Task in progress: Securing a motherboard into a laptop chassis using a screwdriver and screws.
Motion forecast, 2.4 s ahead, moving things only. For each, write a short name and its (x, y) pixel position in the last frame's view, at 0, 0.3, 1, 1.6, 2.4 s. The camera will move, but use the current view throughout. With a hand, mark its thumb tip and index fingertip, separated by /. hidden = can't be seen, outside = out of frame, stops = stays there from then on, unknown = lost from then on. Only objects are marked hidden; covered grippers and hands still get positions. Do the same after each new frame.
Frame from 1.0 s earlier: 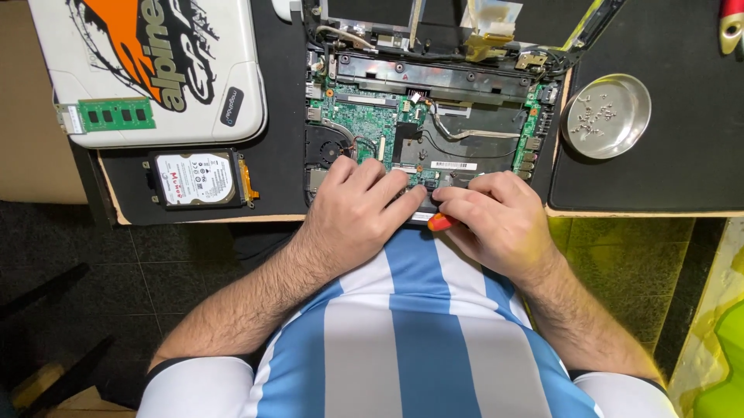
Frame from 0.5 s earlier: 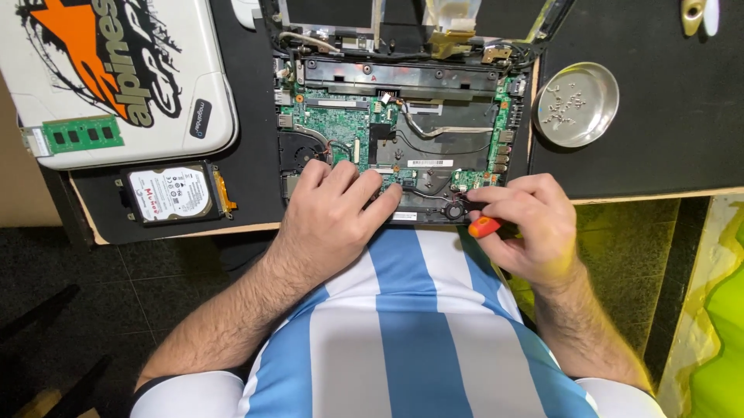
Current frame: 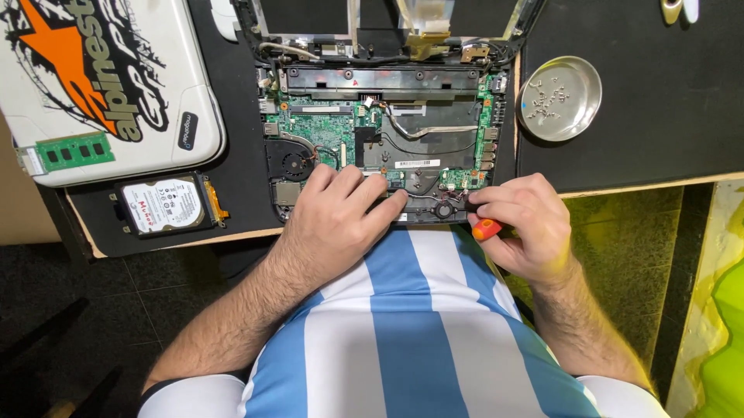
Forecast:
orange-handled screwdriver: (486, 229) (484, 227) (491, 211) (493, 210) (507, 222)
left hand: (400, 202)/(401, 193) (395, 203)/(397, 194) (383, 187)/(376, 189) (385, 192)/(378, 197) (268, 211)/(261, 201)
right hand: (469, 214)/(475, 213) (467, 214)/(472, 214) (477, 187)/(484, 193) (481, 183)/(488, 191) (460, 228)/(495, 196)

